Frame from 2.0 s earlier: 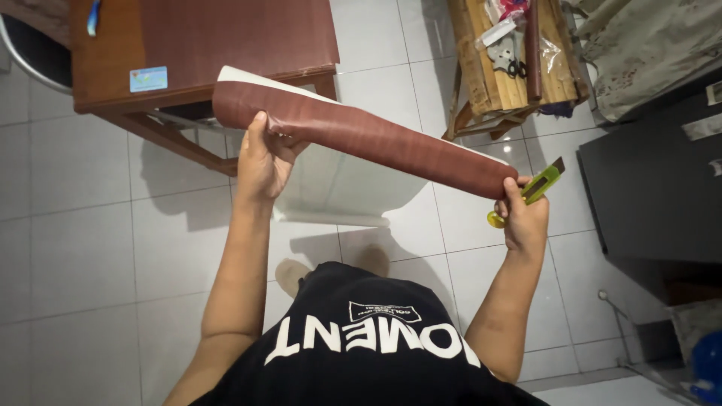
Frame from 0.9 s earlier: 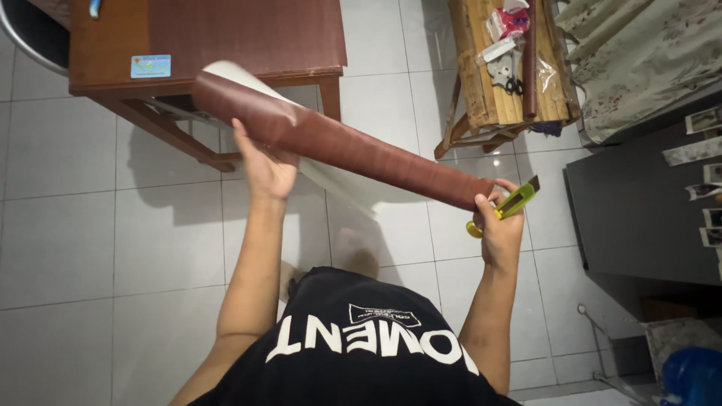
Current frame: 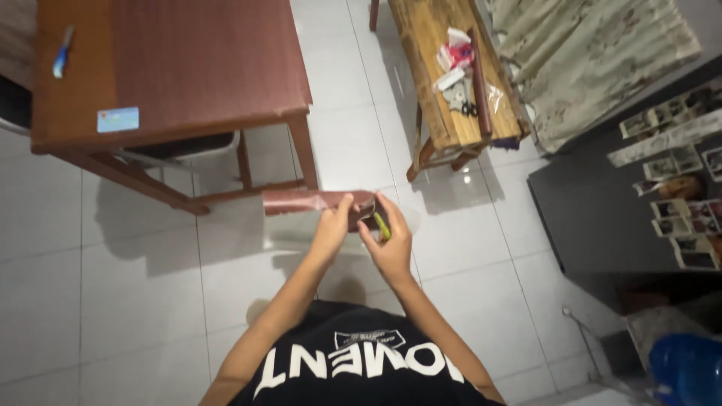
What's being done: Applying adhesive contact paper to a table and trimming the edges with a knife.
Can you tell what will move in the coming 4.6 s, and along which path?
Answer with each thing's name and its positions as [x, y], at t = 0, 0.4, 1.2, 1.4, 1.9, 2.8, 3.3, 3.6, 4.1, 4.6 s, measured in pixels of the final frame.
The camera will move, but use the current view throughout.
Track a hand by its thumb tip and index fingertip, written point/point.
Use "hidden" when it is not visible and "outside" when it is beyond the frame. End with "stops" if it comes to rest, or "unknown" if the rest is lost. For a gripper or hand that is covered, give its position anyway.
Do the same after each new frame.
brown wood-grain contact paper offcut with white backing: [336, 217] [313, 214] [341, 198] [332, 200] [279, 208] [341, 234] [406, 235] [482, 277] [578, 366] outside
yellow-green utility knife: [381, 226] [396, 211] [446, 210] [449, 208] [449, 196] [412, 234] [504, 275] [589, 335] outside outside
left hand: [345, 198]/[353, 211] [350, 201]/[366, 215] [282, 182]/[290, 196] [264, 183]/[275, 198] [200, 195]/[214, 206] [377, 237]/[381, 226] [456, 263]/[457, 254] [455, 268]/[456, 269] [426, 238]/[425, 247] [414, 223]/[417, 232]
right hand: [359, 225]/[379, 193] [384, 208]/[384, 187] [441, 206]/[439, 190] [444, 207]/[440, 190] [436, 190]/[433, 186] [385, 242]/[391, 204] [484, 265]/[480, 255] [573, 321]/[578, 318] outside outside

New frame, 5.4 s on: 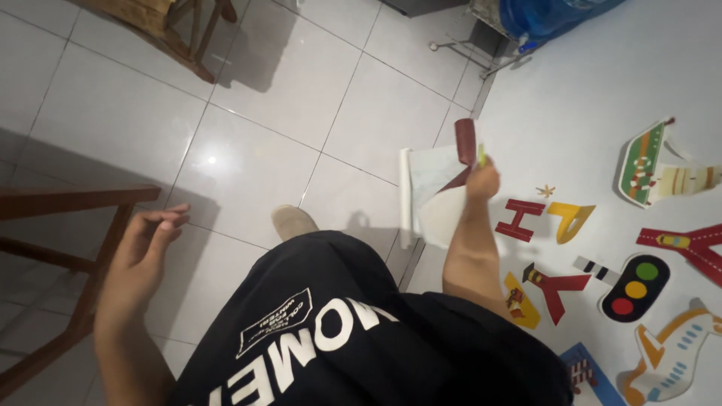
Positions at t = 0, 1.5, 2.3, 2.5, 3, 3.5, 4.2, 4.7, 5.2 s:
brown wood-grain contact paper offcut with white backing: [438, 186] [241, 195] stops
yellow-green utility knife: [482, 157] outside outside outside outside outside outside outside outside
left hand: [170, 225]/[181, 222] outside outside outside outside outside outside outside outside
right hand: [478, 161]/[485, 157] outside outside outside outside outside outside outside outside

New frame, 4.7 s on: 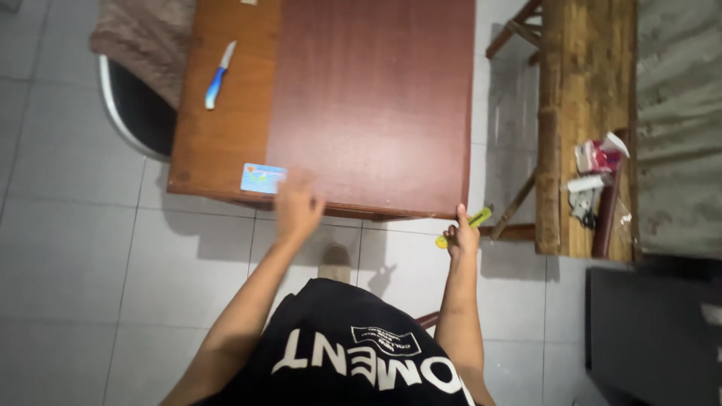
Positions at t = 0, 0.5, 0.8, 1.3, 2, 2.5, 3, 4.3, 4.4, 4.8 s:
yellow-green utility knife: [467, 226] [470, 226] [470, 227] [471, 226] [532, 255] [536, 241] [513, 150] [574, 124] [570, 107] [566, 27]
light blue plastic card: [264, 178] [278, 180] [316, 181] [409, 197] [455, 156] [449, 109] [449, 43] [443, 36] [442, 27] outside
left hand: [320, 197]/[314, 175] [298, 192]/[279, 168] [329, 197]/[320, 172] [415, 216]/[423, 193] [470, 169]/[471, 150] [464, 121]/[465, 100] [460, 55]/[462, 34] [454, 42]/[461, 19] [456, 36]/[461, 13] outside
right hand: [462, 205]/[461, 212] [462, 205]/[461, 212] [463, 205]/[461, 213] [467, 209]/[464, 216] [521, 246]/[513, 246] [528, 227]/[522, 228] [505, 142]/[498, 143] [565, 117]/[556, 121] [562, 102]/[553, 106] [557, 19]/[548, 26]

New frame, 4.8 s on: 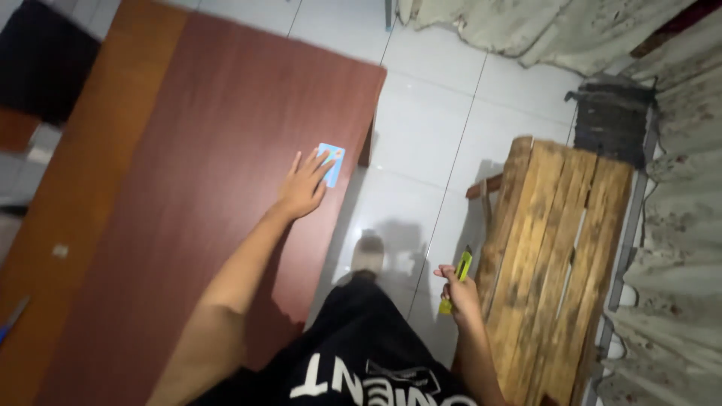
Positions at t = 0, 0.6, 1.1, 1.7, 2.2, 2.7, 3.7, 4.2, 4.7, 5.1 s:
yellow-green utility knife: [457, 280] [435, 182] [430, 165] [418, 134] [394, 113] [387, 81] [384, 86] [380, 98] [378, 104] [379, 109]
light blue plastic card: [328, 165] [369, 72] stops
left hand: [324, 183]/[334, 159] [364, 87]/[373, 67] [369, 86]/[374, 69] [369, 88]/[373, 69] [370, 85]/[373, 69] [371, 84]/[378, 63] stops
right hand: [446, 268]/[440, 268] [422, 175]/[418, 179] [417, 160]/[413, 163] [405, 130]/[402, 134] [386, 114]/[392, 102] [384, 82]/[395, 63] [383, 90]/[390, 72] [381, 104]/[386, 82] [379, 113]/[382, 88] [381, 116]/[383, 95]

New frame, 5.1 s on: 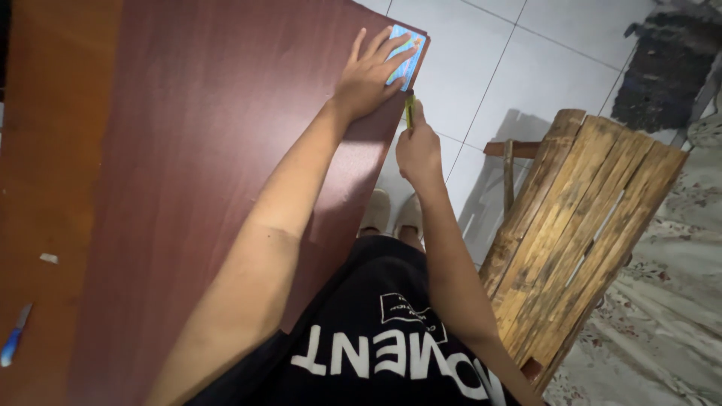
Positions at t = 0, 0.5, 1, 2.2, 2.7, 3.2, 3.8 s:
light blue plastic card: [405, 58] [391, 89] [390, 91] [391, 88] [392, 89] [387, 102] [384, 107]
left hand: [402, 81]/[415, 49] [392, 112]/[404, 80] [390, 115]/[402, 88] [392, 113]/[404, 83] [394, 115]/[404, 86] [390, 124]/[397, 99] [387, 131]/[397, 103]

